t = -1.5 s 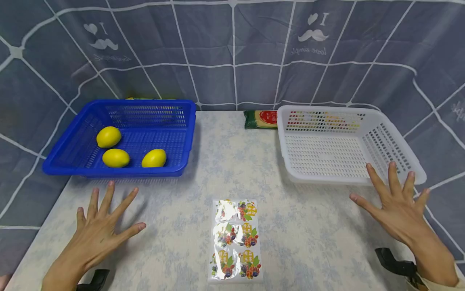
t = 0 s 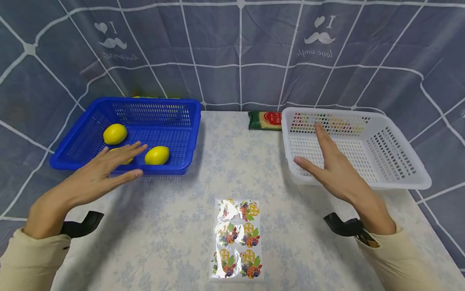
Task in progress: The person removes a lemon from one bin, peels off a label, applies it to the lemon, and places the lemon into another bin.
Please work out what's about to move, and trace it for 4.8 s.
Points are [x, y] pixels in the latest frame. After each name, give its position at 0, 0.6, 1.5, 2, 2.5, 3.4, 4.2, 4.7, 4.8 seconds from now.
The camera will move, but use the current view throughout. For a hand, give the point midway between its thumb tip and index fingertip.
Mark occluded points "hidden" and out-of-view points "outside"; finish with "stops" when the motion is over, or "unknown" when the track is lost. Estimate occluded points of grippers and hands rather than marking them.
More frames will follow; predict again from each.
yellow lemon: [157, 156] [157, 156] [157, 157] [158, 148] [191, 135] [232, 137] [239, 161] stops
left hand: [140, 160] [155, 144] [159, 158] [160, 147] [191, 130] [225, 135] [233, 158] stops
right hand: [305, 141] [205, 142] [190, 145] [189, 144] [197, 129] [232, 133] [240, 156] [238, 186] [238, 201]

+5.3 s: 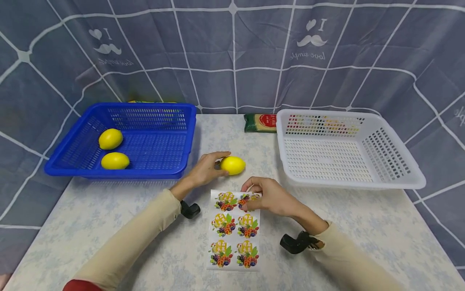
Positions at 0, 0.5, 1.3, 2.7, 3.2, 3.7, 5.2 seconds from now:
sheet of fruit labels: [235, 229] [249, 198] [255, 186] [237, 245] stops
colorful fruit label: [225, 201] [237, 180] [238, 173] [234, 164] [235, 166] [233, 166] [235, 172]
colorful fruit label: [248, 201] [264, 180] [264, 168] [247, 215] stops
left hand: [227, 163] [227, 152] [232, 164] [225, 156] [227, 158] [225, 158] [231, 170]
right hand: [240, 201] [254, 181] [255, 164] [242, 184] [229, 162] [228, 167] [231, 175]

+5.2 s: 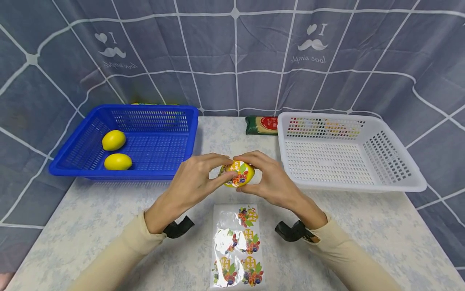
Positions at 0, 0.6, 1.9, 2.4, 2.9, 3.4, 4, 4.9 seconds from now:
yellow lemon: [238, 174] [248, 169] [316, 165] [310, 174] [311, 174] [305, 173] stops
colorful fruit label: [237, 173] [246, 168] [319, 161] [313, 174] [313, 174] [308, 174] stops
left hand: [233, 170] [247, 170] [314, 163] [306, 174] [307, 173] [241, 144] [132, 136] [118, 163]
right hand: [233, 175] [244, 172] [396, 162] [395, 160] [396, 159] [357, 140] [237, 135] [194, 156]

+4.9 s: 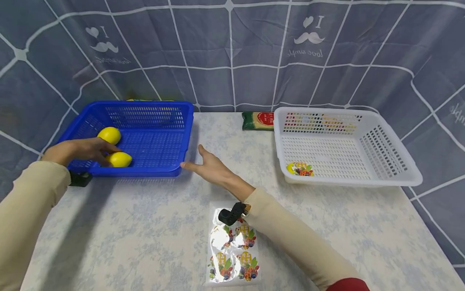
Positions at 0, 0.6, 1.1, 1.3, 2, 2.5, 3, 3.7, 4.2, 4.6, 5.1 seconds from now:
yellow lemon: [118, 159] [134, 135] [193, 149] [205, 153] [232, 159] [235, 162] [234, 162] [232, 166] stops
sheet of fruit labels: [233, 243] [233, 243] [233, 243] [233, 243] [233, 243] [233, 243] [233, 242] [238, 214] [241, 201] [242, 194] [248, 190]
colorful fruit label: [243, 213] [243, 213] [243, 213] [243, 213] [243, 213] [243, 213] [244, 211] [248, 189] [248, 183] [250, 174] [246, 155]
left hand: [113, 160] [130, 135] [188, 147] [202, 151] [225, 157] [229, 160] [228, 160] [243, 178] [245, 174] [244, 164] [237, 144]
right hand: [188, 152] [193, 151] [198, 147] [207, 150] [232, 157] [238, 160] [239, 210] [243, 188] [247, 180] [251, 173] [253, 176]

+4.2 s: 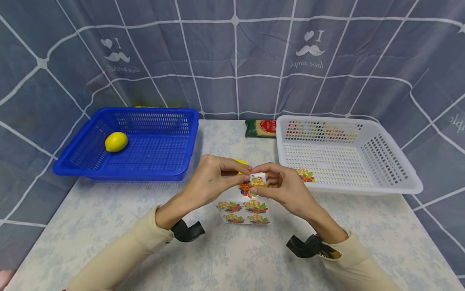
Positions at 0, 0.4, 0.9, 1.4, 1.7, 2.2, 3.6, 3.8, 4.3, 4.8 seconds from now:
yellow lemon: [241, 163] [241, 163] [241, 163] [241, 163] [241, 163] [241, 163] [242, 174] [241, 178] stops
sheet of fruit labels: [243, 202] [244, 196] [251, 192] [250, 199] [238, 231] [238, 237] stops
colorful fruit label: [251, 186] [252, 178] [249, 159] [250, 151] [248, 153] [246, 161] [244, 173] [243, 176] stops
left hand: [248, 177] [247, 167] [241, 148] [240, 147] [239, 149] [239, 153] [239, 162] [239, 163] [239, 165] [240, 169]
right hand: [249, 183] [253, 176] [255, 179] [253, 179] [245, 206] [244, 177] [237, 176] [237, 178] stops

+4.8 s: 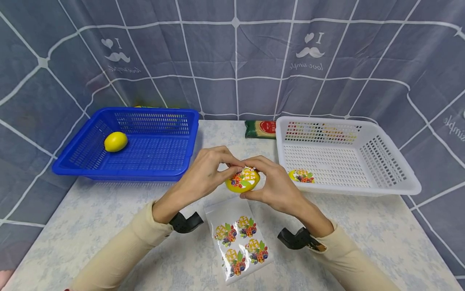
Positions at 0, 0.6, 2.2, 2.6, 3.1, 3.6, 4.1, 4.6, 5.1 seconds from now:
yellow lemon: [243, 179] [249, 179] [305, 154] [301, 162] [301, 164] [296, 162] stops
colorful fruit label: [243, 178] [249, 179] [307, 152] [306, 161] [305, 162] [302, 161] stops
left hand: [240, 169] [248, 177] [307, 153] [302, 161] [299, 160] [257, 134] [158, 110] unknown
right hand: [237, 181] [242, 180] [407, 165] [402, 164] [402, 162] [347, 141] [222, 146] [188, 153] [186, 153]

